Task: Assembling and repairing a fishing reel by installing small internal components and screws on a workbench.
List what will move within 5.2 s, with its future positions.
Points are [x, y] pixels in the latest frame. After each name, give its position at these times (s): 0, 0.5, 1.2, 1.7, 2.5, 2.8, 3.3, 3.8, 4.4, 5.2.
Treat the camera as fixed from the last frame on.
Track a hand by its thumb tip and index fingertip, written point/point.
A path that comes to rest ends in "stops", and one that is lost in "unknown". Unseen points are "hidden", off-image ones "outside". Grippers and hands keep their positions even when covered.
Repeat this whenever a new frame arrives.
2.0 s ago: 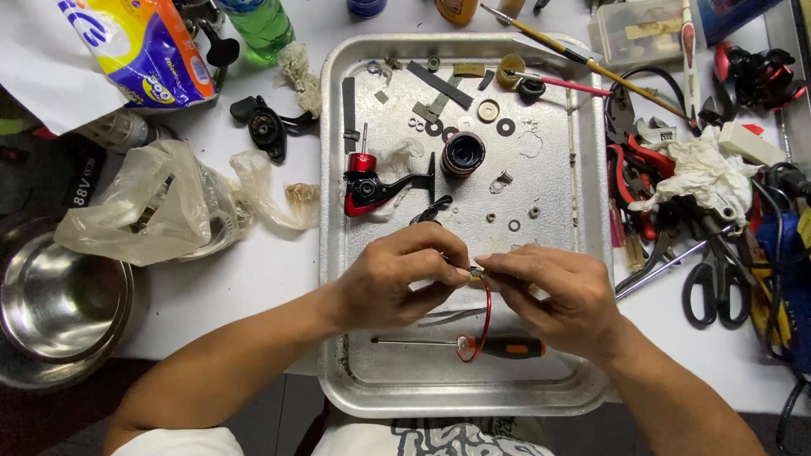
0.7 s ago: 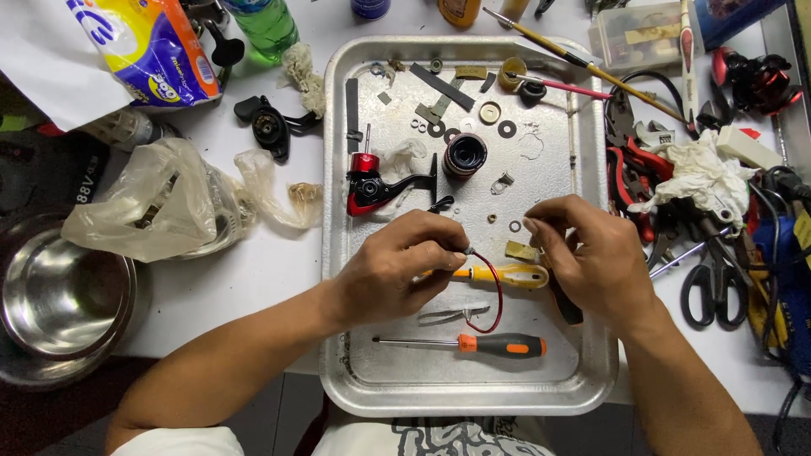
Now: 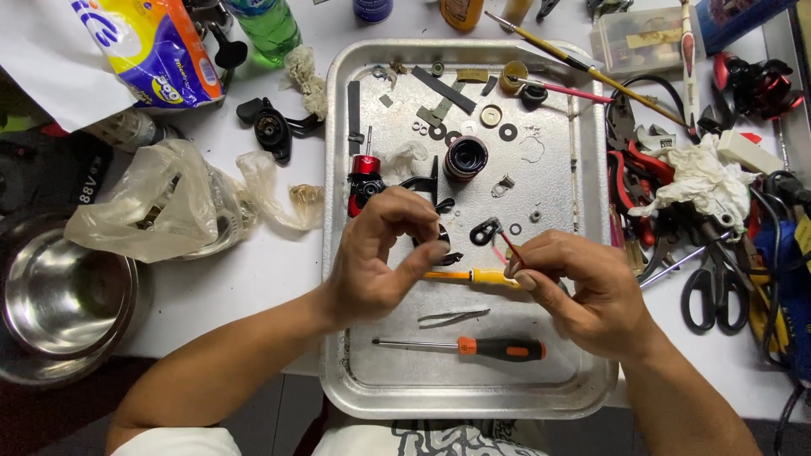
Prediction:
red bail wire with black arm: [513, 251] [501, 259] [516, 283] [509, 300] [495, 312] [479, 253] [470, 251] [471, 282] [417, 293] [397, 241]
left hand: [443, 247]/[436, 220] [463, 266]/[471, 240] [473, 293]/[481, 287] [469, 289]/[466, 283] [471, 296]/[469, 289] [460, 270]/[454, 266] [457, 272]/[443, 266] [463, 319]/[461, 303] [479, 301]/[465, 264] [453, 242]/[457, 242]
right hand: [521, 270]/[509, 273] [511, 274]/[498, 273] [525, 239]/[515, 230] [506, 258]/[493, 255] [485, 281]/[483, 289] [531, 239]/[511, 229] [498, 278]/[486, 239] [499, 296]/[480, 261] [482, 304]/[472, 262] [519, 256]/[521, 240]

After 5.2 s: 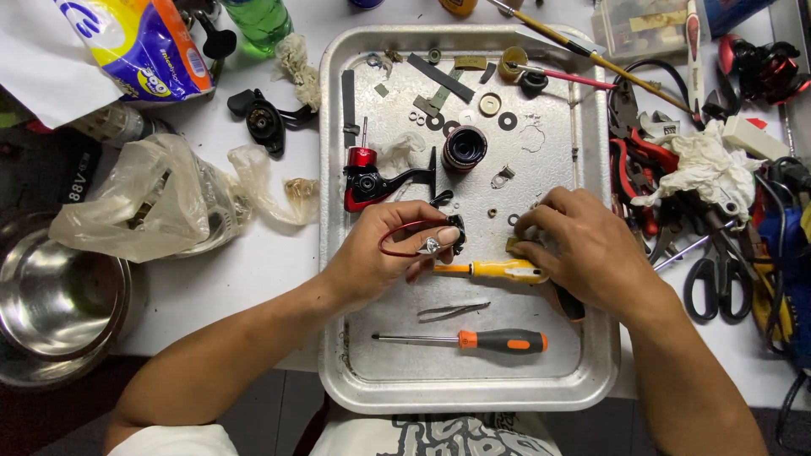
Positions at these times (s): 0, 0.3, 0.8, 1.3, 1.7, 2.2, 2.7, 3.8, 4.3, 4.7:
red bail wire with black arm: [395, 236] [392, 253] [406, 292] [405, 291] [416, 293] [420, 297] [419, 293] [416, 288] [412, 266] [419, 278]
small piece of sandpaper: [514, 244] [516, 235] [504, 287] [515, 268] [496, 268] [497, 272] [497, 279] stops
left hand: [452, 236]/[456, 235] [461, 248]/[462, 245] [473, 276]/[475, 266] [472, 278]/[477, 267] [473, 277]/[477, 266] [475, 283]/[478, 267] [473, 288]/[474, 274] [471, 280]/[474, 270] [471, 283]/[476, 280] [477, 290]/[475, 285]
right hand: [519, 248]/[522, 231] [524, 235]/[524, 229] [511, 296]/[514, 300] [520, 272]/[527, 260] [502, 272]/[511, 257] [490, 277]/[496, 267] [487, 282]/[490, 278] [488, 281]/[493, 279] [498, 281]/[498, 283] [490, 287]/[494, 286]

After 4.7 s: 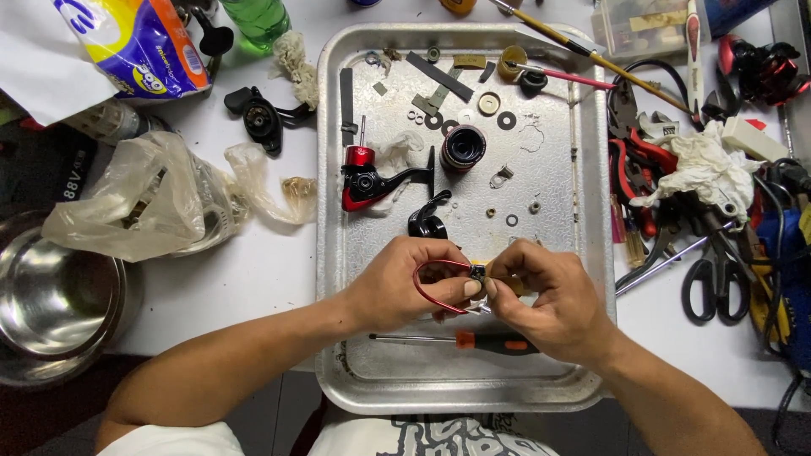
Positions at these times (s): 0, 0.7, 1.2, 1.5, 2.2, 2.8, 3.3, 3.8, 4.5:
red bail wire with black arm: [417, 279] [420, 281] [423, 285] [420, 282] [414, 272] [406, 266] [406, 267] [416, 281] [402, 273]

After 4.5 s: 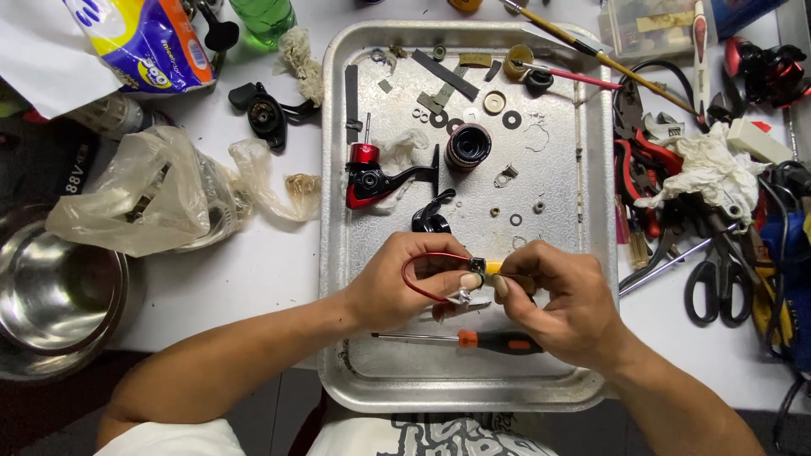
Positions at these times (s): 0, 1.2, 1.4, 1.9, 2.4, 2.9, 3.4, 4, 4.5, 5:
red bail wire with black arm: [407, 271] [423, 295] [402, 278] [401, 281] [402, 283] stops
small piece of sandpaper: [495, 279] [498, 283] [497, 279] [492, 285] [493, 285] [509, 264] [494, 284] stops
left hand: [473, 281]/[478, 278] [478, 291]/[483, 285] [478, 283]/[484, 280] [483, 296]/[489, 292] [482, 299]/[488, 295] [482, 307]/[488, 302] [483, 308]/[490, 304] [482, 300]/[490, 296] stops
right hand: [496, 280]/[496, 281] [492, 286]/[494, 282] [501, 283]/[500, 285] [495, 293]/[494, 290] [496, 294]/[496, 292] [513, 266]/[510, 268] [498, 290]/[502, 295] stops

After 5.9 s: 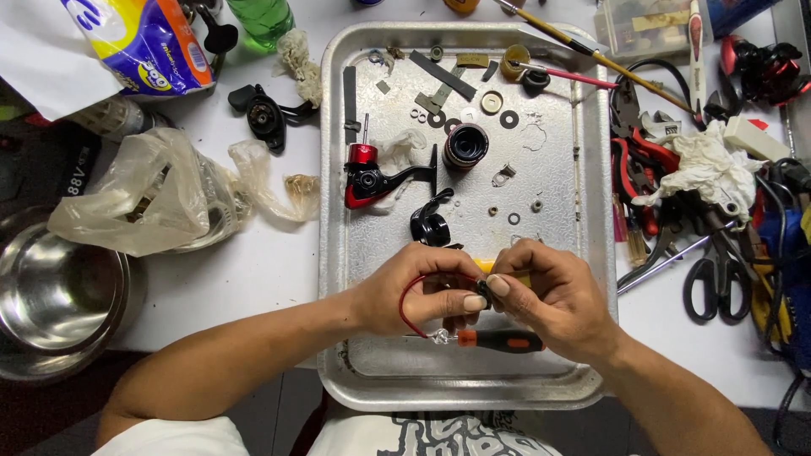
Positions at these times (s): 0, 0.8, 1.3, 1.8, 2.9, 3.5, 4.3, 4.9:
red bail wire with black arm: [403, 298] [391, 289] [400, 296] [401, 298] [402, 306] [388, 286] [396, 271] [425, 303]
small piece of sandpaper: [490, 281] [506, 271] [490, 285] [489, 285] [490, 284] [521, 267] [510, 300] [490, 274]
left hand: [483, 304]/[491, 297] [476, 300]/[485, 296] [481, 303]/[489, 296] [480, 301]/[488, 294] [481, 300]/[490, 293] [473, 294]/[483, 290] [468, 271]/[466, 269] [473, 282]/[470, 268]
right hand: [494, 286]/[502, 299] [513, 272]/[515, 283] [496, 288]/[499, 298] [493, 289]/[498, 300] [493, 288]/[497, 298] [521, 260]/[517, 270] [512, 308]/[518, 298] [492, 271]/[489, 269]

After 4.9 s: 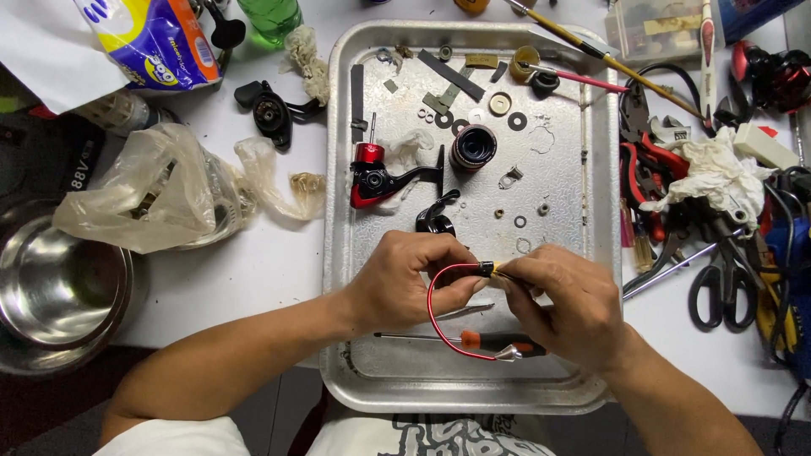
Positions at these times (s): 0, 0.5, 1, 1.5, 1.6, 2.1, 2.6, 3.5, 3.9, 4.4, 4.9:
red bail wire with black arm: [431, 304] [440, 308] [439, 308] [424, 277] [421, 274] [438, 292] [436, 304] [484, 343] [463, 338] [443, 327] [454, 335]
small piece of sandpaper: [498, 276] [497, 272] [497, 274] [516, 269] [513, 273] [496, 274] [505, 270] [492, 277] [492, 276] [496, 275] [488, 285]
left hand: [480, 284]/[477, 269] [480, 282]/[476, 271] [483, 283]/[480, 274] [478, 277]/[477, 273] [478, 277]/[477, 273] [481, 284]/[478, 277] [482, 284]/[479, 272] [494, 302]/[477, 286] [488, 291]/[478, 280] [475, 287]/[470, 284] [477, 293]/[468, 293]
right hand: [500, 273]/[497, 271] [492, 275]/[496, 275] [494, 274]/[499, 279] [514, 265]/[518, 269] [510, 272]/[513, 276] [497, 278]/[500, 276] [506, 271]/[506, 272] [498, 285]/[504, 276] [496, 281]/[494, 276] [504, 277]/[496, 267] [494, 295]/[488, 278]

